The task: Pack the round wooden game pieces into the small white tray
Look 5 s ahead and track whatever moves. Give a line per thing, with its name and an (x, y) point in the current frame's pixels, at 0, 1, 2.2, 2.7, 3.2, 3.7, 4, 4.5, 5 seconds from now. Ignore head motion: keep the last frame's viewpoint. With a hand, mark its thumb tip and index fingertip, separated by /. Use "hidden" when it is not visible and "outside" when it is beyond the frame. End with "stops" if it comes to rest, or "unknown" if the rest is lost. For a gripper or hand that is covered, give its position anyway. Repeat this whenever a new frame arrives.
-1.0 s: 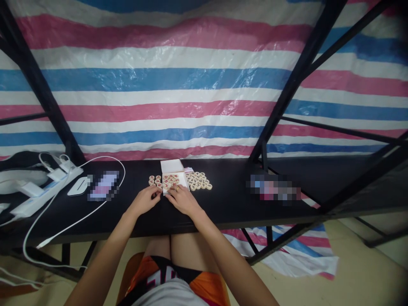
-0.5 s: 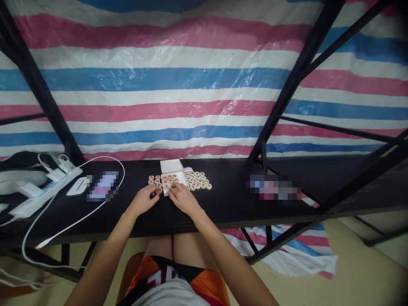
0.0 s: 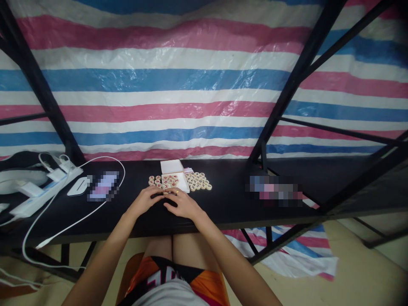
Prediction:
round wooden game piece: (164, 193) (152, 190) stops
round wooden game piece: hidden hidden (171, 190) (166, 191) (151, 189) (146, 180) stops
left hand: (163, 196)/(165, 193) (153, 192)/(153, 186) (166, 205)/(168, 201) (167, 198)/(169, 187) (152, 190)/(152, 189) (145, 183)/(147, 182) (145, 181)/(146, 178) (145, 180)/(146, 177) (147, 182)/(150, 180)
right hand: (165, 204)/(162, 197) (169, 194)/(170, 186) (171, 193)/(171, 193) (172, 199)/(164, 195) (176, 193)/(173, 190) (194, 179)/(189, 178) (193, 174)/(189, 173) (178, 182)/(178, 181) (182, 178)/(179, 177)

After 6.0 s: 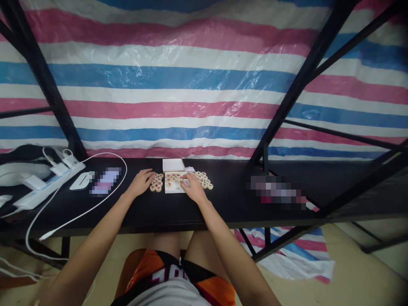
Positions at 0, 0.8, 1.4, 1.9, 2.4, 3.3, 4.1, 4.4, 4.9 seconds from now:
round wooden game piece: hidden hidden hidden (181, 181) (170, 198) (145, 193) (148, 179) stops
left hand: (153, 176)/(155, 174) (150, 182)/(153, 179) (157, 192)/(157, 182) (160, 189)/(158, 180) (169, 202)/(170, 198) (146, 193)/(145, 194) (150, 179)/(150, 174) (165, 192)/(166, 190) (168, 196)/(169, 191)
right hand: (183, 181)/(181, 180) (182, 181)/(180, 180) (182, 181)/(180, 180) (182, 181)/(179, 180) (176, 202)/(173, 201) (177, 201)/(174, 201) (178, 197)/(174, 197) (171, 185)/(170, 184) (175, 189)/(174, 186)

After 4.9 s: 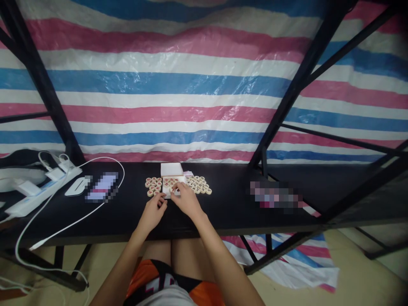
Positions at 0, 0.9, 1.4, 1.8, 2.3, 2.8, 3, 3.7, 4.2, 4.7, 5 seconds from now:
round wooden game piece: (171, 193) (171, 202) (173, 203) (172, 204) (171, 204) (172, 205) (172, 204) (174, 204) (174, 206) (143, 191) (146, 188)
left hand: (165, 202)/(167, 197) (167, 207)/(171, 201) (169, 207)/(171, 204) (169, 207)/(170, 205) (168, 208)/(168, 207) (169, 208)/(170, 207) (169, 208)/(170, 205) (170, 206)/(173, 203) (172, 207)/(172, 208) (143, 192)/(141, 193) (145, 192)/(147, 190)
right hand: (173, 194)/(172, 192) (175, 206)/(171, 202) (175, 207)/(171, 202) (174, 208)/(170, 203) (174, 206)/(171, 204) (172, 206)/(170, 205) (172, 206)/(170, 204) (175, 208)/(173, 201) (178, 209)/(177, 210) (181, 200)/(177, 197) (182, 200)/(178, 199)

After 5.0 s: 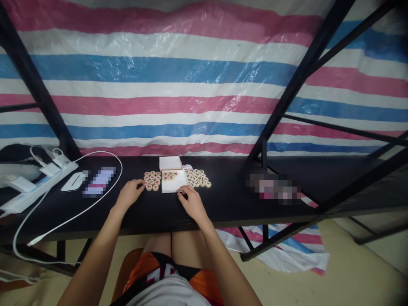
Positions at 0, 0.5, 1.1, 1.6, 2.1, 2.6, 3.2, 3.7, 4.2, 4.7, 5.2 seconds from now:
round wooden game piece: (164, 178) (167, 177) (159, 173) (140, 191) (144, 191) stops
round wooden game piece: hidden hidden (172, 178) (172, 178) (172, 178) (172, 178) (172, 177) (175, 186) (171, 204) (169, 201) (168, 198)
left hand: (144, 186)/(145, 184) (168, 178)/(168, 176) (161, 178)/(162, 172) (142, 191)/(143, 191) (145, 194)/(147, 190) (146, 195)/(147, 188) (158, 199)/(160, 202) (167, 201)/(168, 204) (170, 203)/(171, 202) (169, 204)/(171, 200) (165, 197)/(164, 196)
right hand: (181, 193)/(177, 193) (181, 193)/(177, 193) (181, 193)/(178, 194) (181, 193)/(177, 194) (181, 193)/(177, 194) (182, 191)/(179, 188) (173, 179)/(173, 177) (177, 188)/(174, 185) (170, 207)/(169, 202) (171, 205)/(170, 199) (171, 205)/(170, 197)

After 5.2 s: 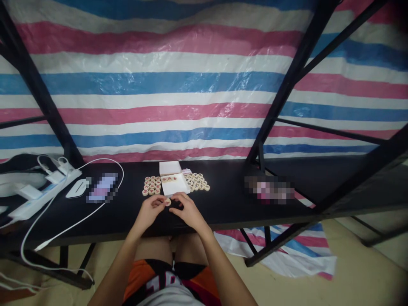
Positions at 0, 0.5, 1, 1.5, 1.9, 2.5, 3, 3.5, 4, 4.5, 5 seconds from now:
round wooden game piece: (168, 201) (141, 180) stops
round wooden game piece: (174, 178) (174, 178) (174, 179) (178, 180) (174, 203) (174, 203) (174, 204) (176, 204) (176, 205) (141, 187) (142, 186)
left hand: (165, 201)/(164, 200) (140, 179)/(141, 180) (138, 176)/(139, 175) (177, 201)/(181, 201) (171, 204)/(175, 203) (173, 205)/(176, 202) (172, 206)/(173, 197) (175, 203)/(176, 202) (175, 205)/(176, 204) (145, 188)/(143, 187) (143, 186)/(144, 187)
right hand: (172, 208)/(170, 201) (176, 203)/(174, 201) (178, 181)/(176, 180) (179, 183)/(179, 179) (179, 207)/(175, 204) (178, 207)/(174, 201) (178, 206)/(173, 200) (179, 206)/(174, 202) (178, 206)/(174, 203) (181, 202)/(178, 197) (180, 202)/(177, 201)

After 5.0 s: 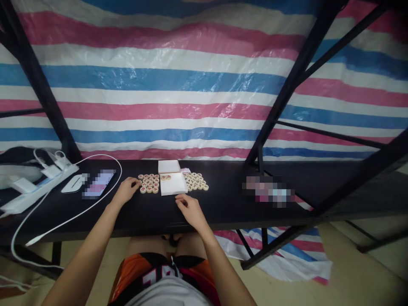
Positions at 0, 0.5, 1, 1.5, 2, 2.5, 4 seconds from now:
left hand: (141, 184)/(141, 184) (140, 184)/(142, 184) (138, 181)/(138, 175) (139, 181)/(141, 177) (140, 182)/(142, 178) (141, 181)/(142, 179) (159, 178)/(161, 177)

